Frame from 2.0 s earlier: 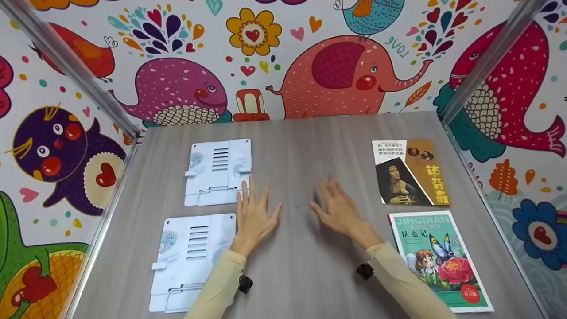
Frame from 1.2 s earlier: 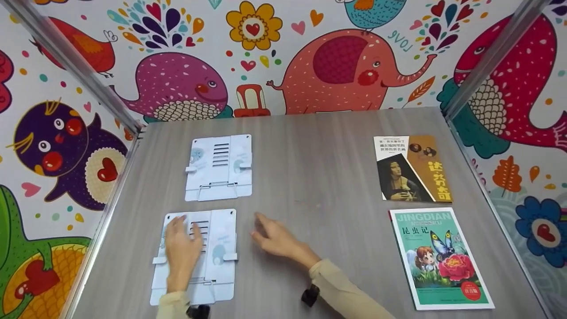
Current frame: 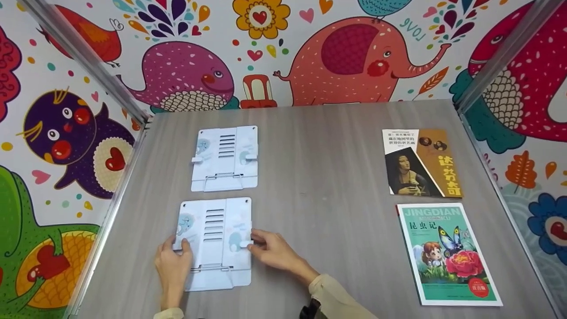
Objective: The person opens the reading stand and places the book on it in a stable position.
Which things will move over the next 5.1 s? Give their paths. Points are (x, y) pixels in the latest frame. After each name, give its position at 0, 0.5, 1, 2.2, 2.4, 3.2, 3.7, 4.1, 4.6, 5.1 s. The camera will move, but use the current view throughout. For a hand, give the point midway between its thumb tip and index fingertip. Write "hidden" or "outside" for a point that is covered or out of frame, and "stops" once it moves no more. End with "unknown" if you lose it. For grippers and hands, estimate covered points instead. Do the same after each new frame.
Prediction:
white folding reading stand: (214, 243) (243, 234) (273, 225) (323, 194) stops
left hand: (179, 243) (206, 236) (232, 226) (284, 196) (285, 196) (286, 185) stops
right hand: (248, 241) (280, 226) (311, 217) (354, 197) (355, 196) (347, 225) (348, 227) stops

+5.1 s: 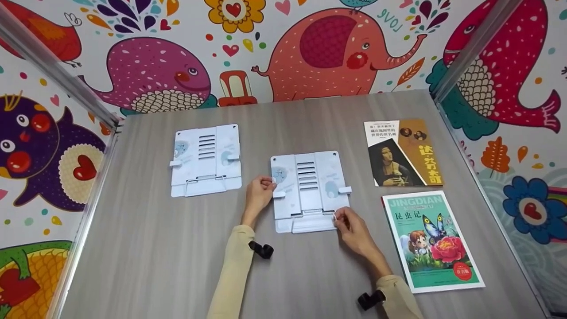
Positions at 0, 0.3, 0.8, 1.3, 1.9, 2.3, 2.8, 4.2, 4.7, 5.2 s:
white folding reading stand: (307, 191) (308, 190) (308, 191) (308, 191) (309, 190) (309, 185) (310, 181) (315, 199) stops
left hand: (274, 187) (273, 186) (273, 187) (273, 187) (274, 187) (272, 183) (270, 175) (269, 192) (268, 202) (267, 196)
right hand: (335, 225) (334, 225) (335, 225) (348, 197) (345, 185) (346, 181) (349, 172) (364, 183) (366, 194) (367, 197)

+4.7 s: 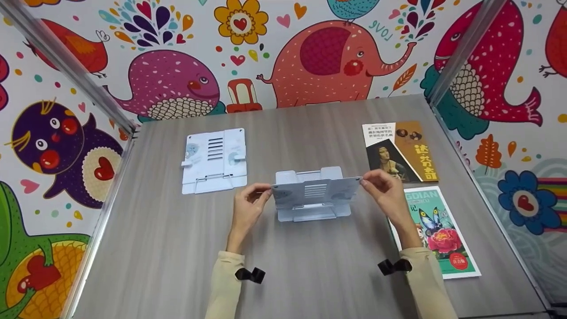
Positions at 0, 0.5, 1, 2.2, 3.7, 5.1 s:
white folding reading stand: (315, 194) (315, 193) (315, 192) (301, 190) (300, 198) (314, 195)
left hand: (271, 193) (270, 187) (274, 165) (298, 145) (300, 213) (319, 215)
right hand: (362, 185) (362, 188) (358, 204) (294, 225) (329, 220) (331, 218)

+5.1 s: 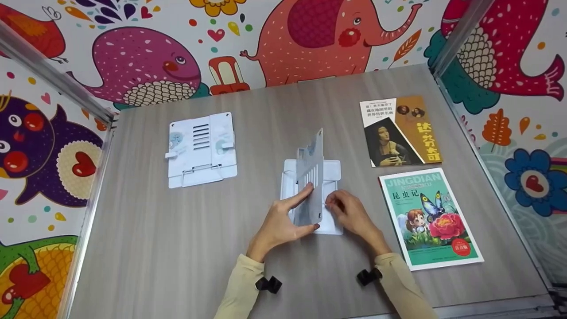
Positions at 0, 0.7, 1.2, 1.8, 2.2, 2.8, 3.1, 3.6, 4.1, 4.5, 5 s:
white folding reading stand: (309, 186) (315, 185) (314, 184) (317, 184) (315, 183) (314, 183) (310, 182) (305, 180) (305, 174) (303, 170) (302, 168)
left hand: (314, 209) (320, 210) (312, 207) (301, 144) (314, 146) (308, 147) (295, 148) (277, 154) (266, 161) (264, 171) (262, 177)
right hand: (328, 208) (330, 208) (332, 210) (330, 229) (320, 226) (323, 225) (332, 222) (344, 208) (349, 187) (348, 174) (344, 164)

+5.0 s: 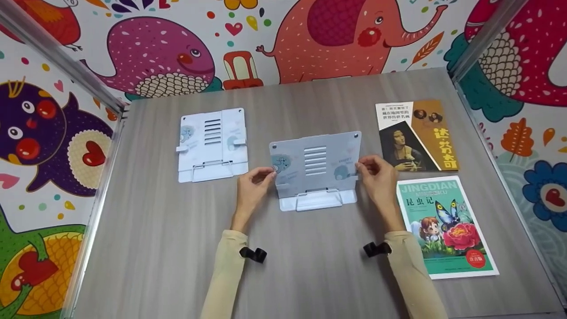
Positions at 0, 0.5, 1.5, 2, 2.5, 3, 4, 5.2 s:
green book with butterfly cover: (442, 225) (442, 225) (437, 224) (436, 229) (434, 216) (413, 177) (327, 134) (320, 156)
left hand: (274, 177) (307, 195) (400, 226) (400, 225) (398, 206) (366, 172) (285, 142) (285, 166)
right hand: (359, 167) (411, 178) (467, 223) (465, 228) (466, 216) (445, 181) (364, 135) (354, 153)

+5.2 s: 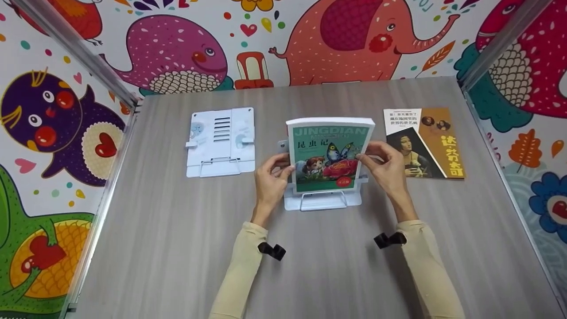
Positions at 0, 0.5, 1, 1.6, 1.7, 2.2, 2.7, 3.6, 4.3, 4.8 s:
white folding reading stand: (322, 198) (322, 198) (322, 198) (324, 200) (324, 198) (328, 195) (333, 189) (346, 173) (349, 151) (352, 142)
green book with butterfly cover: (327, 157) (324, 162) (325, 162) (325, 162) (324, 162) (324, 161) (328, 154) (342, 132) (350, 113) (351, 106)
left hand: (292, 165) (291, 172) (272, 196) (281, 203) (282, 203) (284, 203) (288, 195) (302, 174) (309, 158) (312, 151)
right hand: (360, 155) (358, 162) (370, 179) (362, 195) (361, 197) (362, 197) (365, 193) (373, 173) (378, 155) (379, 148)

